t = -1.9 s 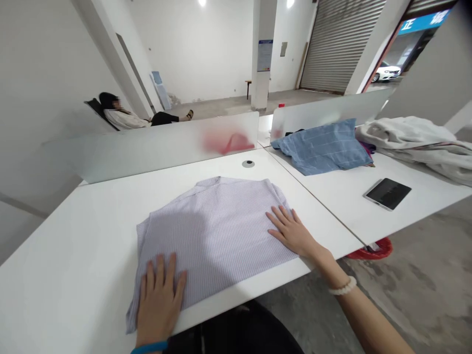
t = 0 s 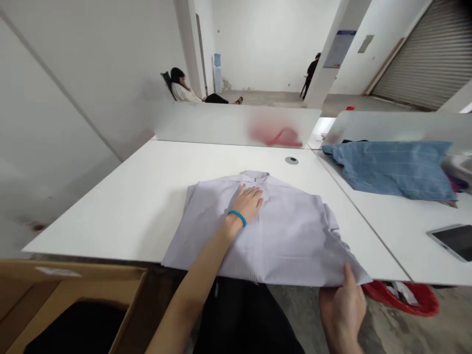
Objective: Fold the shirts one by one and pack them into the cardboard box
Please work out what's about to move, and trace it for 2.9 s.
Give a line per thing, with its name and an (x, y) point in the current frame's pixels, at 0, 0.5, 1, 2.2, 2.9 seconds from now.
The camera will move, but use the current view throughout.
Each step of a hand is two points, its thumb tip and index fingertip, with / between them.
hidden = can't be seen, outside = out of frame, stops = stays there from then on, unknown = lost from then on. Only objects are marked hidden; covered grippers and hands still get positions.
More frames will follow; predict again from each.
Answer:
lavender striped shirt: (258, 234) (232, 225) (221, 224) (219, 222) (219, 229)
left hand: (262, 200)/(263, 193) (164, 226)/(173, 213) (164, 228)/(167, 214) (211, 185)/(202, 177) (204, 195)/(187, 198)
right hand: (347, 263)/(349, 256) (258, 203)/(260, 188) (170, 261)/(170, 236) (230, 254)/(225, 234) (263, 275)/(257, 294)

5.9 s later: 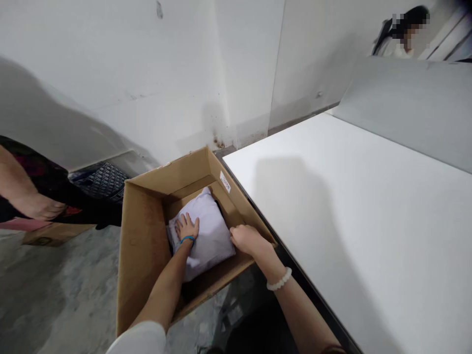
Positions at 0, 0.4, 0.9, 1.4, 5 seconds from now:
lavender striped shirt: (203, 234) (202, 236) (197, 231) (220, 255) hidden
left hand: (197, 218)/(188, 212) (209, 214)/(204, 207) (222, 207)/(218, 200) (215, 175)/(207, 163) (364, 207)/(361, 193)
right hand: (234, 236)/(234, 237) (234, 237)/(234, 239) (233, 233)/(233, 235) (272, 226)/(268, 223) unknown

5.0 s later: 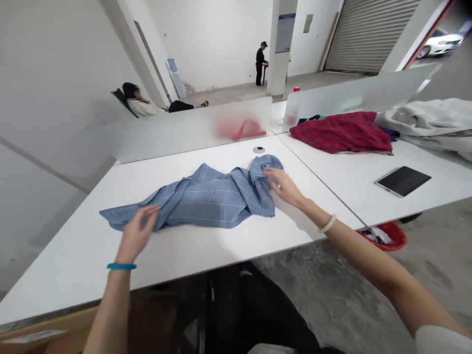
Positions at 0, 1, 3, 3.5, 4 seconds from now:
blue checked shirt: hidden (209, 209) hidden (231, 200) (228, 211)
left hand: (154, 216)/(152, 208) (162, 244)/(165, 232) unknown

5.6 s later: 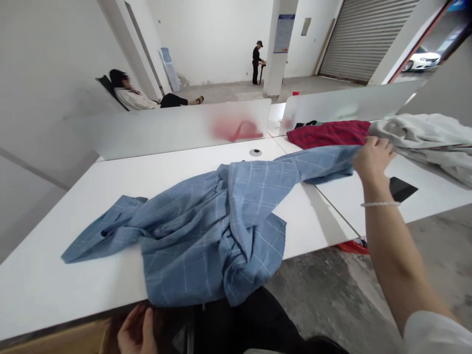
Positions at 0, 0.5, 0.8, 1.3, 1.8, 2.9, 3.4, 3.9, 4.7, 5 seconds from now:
blue checked shirt: (218, 226) (222, 238) (226, 241) (229, 225) (223, 221) (230, 211) (228, 210) (229, 212) (225, 223) (227, 221)
left hand: (148, 309)/(140, 302) (178, 326)/(184, 300) unknown
right hand: (358, 147)/(361, 140) (260, 174)/(257, 172) (254, 177)/(251, 175) (232, 170)/(234, 163) (233, 166)/(225, 167) (236, 167)/(227, 163) (224, 156)/(224, 157) (224, 165)/(227, 155) (284, 183)/(279, 180) (288, 235)/(291, 235)

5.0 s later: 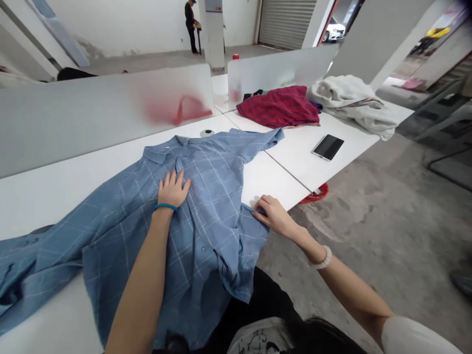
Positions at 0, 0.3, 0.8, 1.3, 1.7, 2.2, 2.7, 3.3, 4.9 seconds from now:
blue checked shirt: (188, 221) (187, 227) (187, 219) (181, 220) (180, 228) (181, 229) (182, 227) (181, 228) (191, 237)
left hand: (189, 182)/(182, 172) (178, 180)/(171, 171) (177, 180)/(170, 171) (204, 258)/(212, 253) (237, 268)/(239, 260) (239, 304)/(227, 288) (231, 280)/(226, 270) (182, 331)/(164, 353) outside
right hand: (254, 214)/(257, 213) (305, 214)/(314, 223) (304, 223)/(304, 221) (215, 254)/(208, 233) (217, 246)/(219, 244) (215, 246)/(212, 239) (212, 250)/(209, 234) (227, 255)/(214, 247) (284, 240)/(282, 237)

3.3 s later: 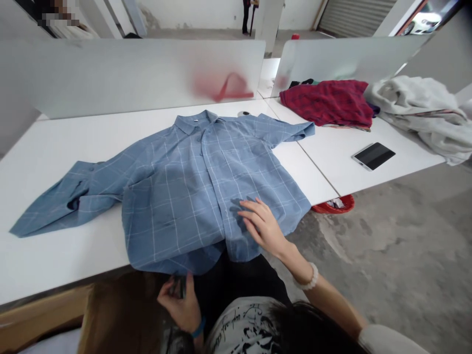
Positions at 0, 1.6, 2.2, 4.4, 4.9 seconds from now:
blue checked shirt: (209, 187) (211, 201) (212, 200) (212, 174) hidden
left hand: (190, 271)/(174, 280) (147, 299)/(150, 299) unknown
right hand: (244, 221)/(233, 212) (295, 230)/(293, 229) (324, 216)/(317, 215) (384, 97)/(388, 99) unknown

